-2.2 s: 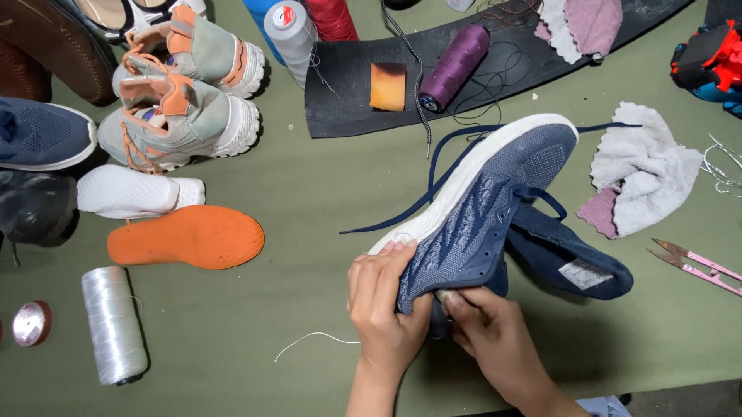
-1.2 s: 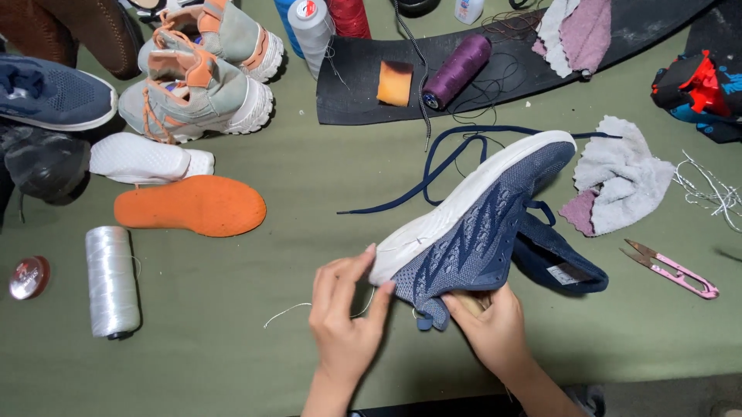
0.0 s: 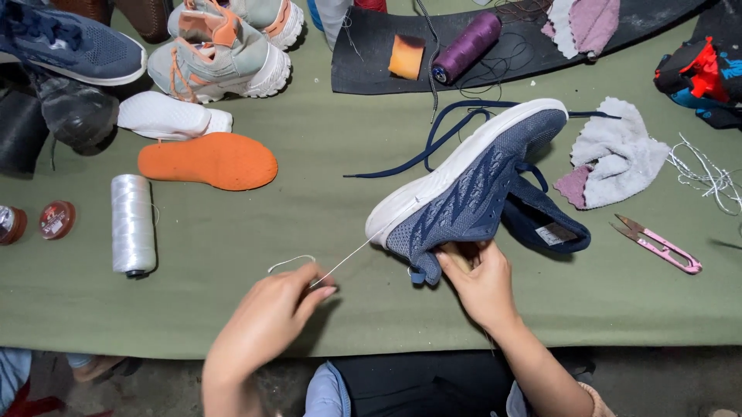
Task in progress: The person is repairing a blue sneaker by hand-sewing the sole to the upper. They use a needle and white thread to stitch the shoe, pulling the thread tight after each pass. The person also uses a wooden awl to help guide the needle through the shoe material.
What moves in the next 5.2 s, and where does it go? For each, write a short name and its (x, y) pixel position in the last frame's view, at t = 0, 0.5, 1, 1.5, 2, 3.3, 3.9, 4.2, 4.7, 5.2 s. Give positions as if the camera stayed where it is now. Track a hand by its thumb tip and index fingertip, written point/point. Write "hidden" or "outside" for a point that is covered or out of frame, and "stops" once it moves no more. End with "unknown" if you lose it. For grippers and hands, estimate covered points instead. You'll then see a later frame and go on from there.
white stitching thread: (336, 266) (313, 255) (274, 272) (274, 274) (274, 274) (289, 275) (298, 272) stops
left hand: (326, 288)/(322, 292) (280, 271)/(272, 241) (398, 208)/(395, 210) (401, 206)/(396, 208) (400, 203)/(395, 210) (400, 207)/(404, 196) (430, 228)/(407, 210) (454, 245)/(409, 211) (427, 241)/(413, 212) (416, 237)/(416, 213)
right hand: (438, 256)/(452, 234) (438, 255)/(458, 235) (438, 252)/(462, 230) (438, 252)/(461, 230) (438, 251)/(459, 228) (441, 251)/(457, 232) (452, 255)/(456, 238) (455, 261)/(449, 279) (445, 256)/(437, 239) (444, 261)/(437, 264)

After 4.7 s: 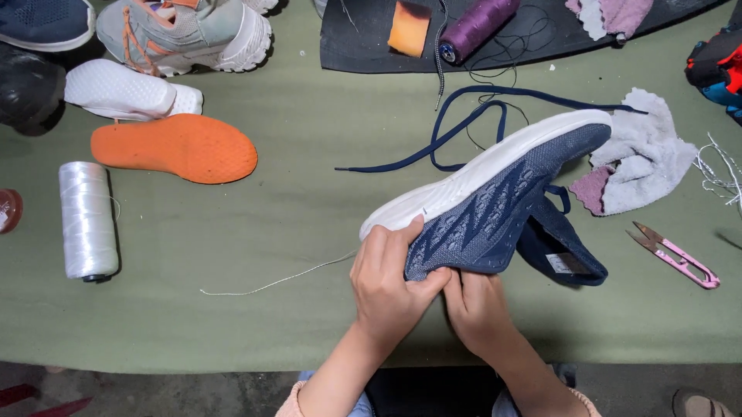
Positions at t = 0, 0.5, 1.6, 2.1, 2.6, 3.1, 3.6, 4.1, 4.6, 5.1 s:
blue knit sneaker with white sole: (485, 197) (492, 209) (497, 221) (498, 222) (498, 217) (498, 217) (499, 211) (500, 205) (500, 202) (511, 158)
left hand: (433, 257)/(419, 225) (424, 258)/(422, 225) (406, 252)/(424, 225) (414, 249)/(423, 225) (401, 256)/(423, 224) (401, 260)/(423, 225) (400, 259)/(425, 222) (409, 242)/(426, 215) (418, 224)/(422, 238) (409, 194)/(405, 177)
right hand: (451, 269)/(441, 248) (449, 273)/(440, 275) (441, 291)/(443, 306) (444, 295)/(447, 301) (449, 284)/(453, 297) (450, 281)/(451, 288) (463, 284)/(468, 295) (450, 276)/(449, 273) (463, 271)/(465, 277) (443, 224)/(432, 206)

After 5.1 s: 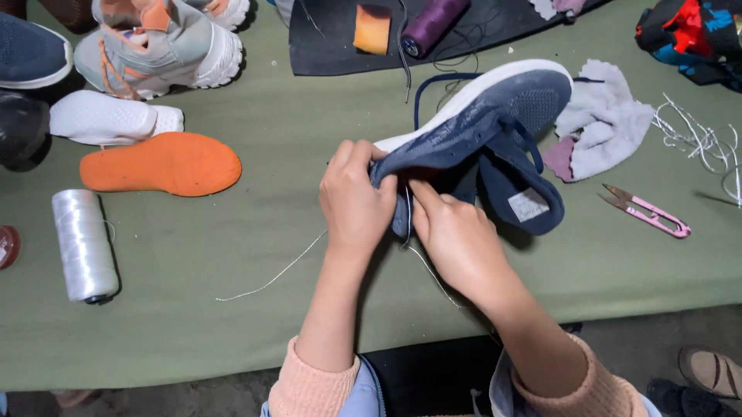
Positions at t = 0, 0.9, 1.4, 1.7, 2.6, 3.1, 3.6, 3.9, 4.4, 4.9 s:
blue knit sneaker with white sole: (475, 133) (491, 140) (485, 162) (480, 203) (483, 206) (485, 205) (485, 203) (488, 203) (486, 200) (493, 207)
left hand: (386, 179)/(380, 163) (379, 173)/(378, 159) (385, 208)/(398, 190) (400, 219)/(403, 222) (398, 232)/(397, 227) (397, 233)/(409, 210) (389, 235)/(410, 213) (392, 236)/(414, 216) (392, 240)/(412, 217) (402, 247)/(417, 222)
right hand: (420, 202)/(409, 188) (439, 186)/(446, 194) (431, 227)/(447, 241) (434, 257)/(439, 269) (440, 265)/(448, 266) (439, 262)/(436, 256) (438, 259)/(453, 274) (446, 254)/(452, 280) (447, 251)/(471, 283) (456, 267)/(470, 300)

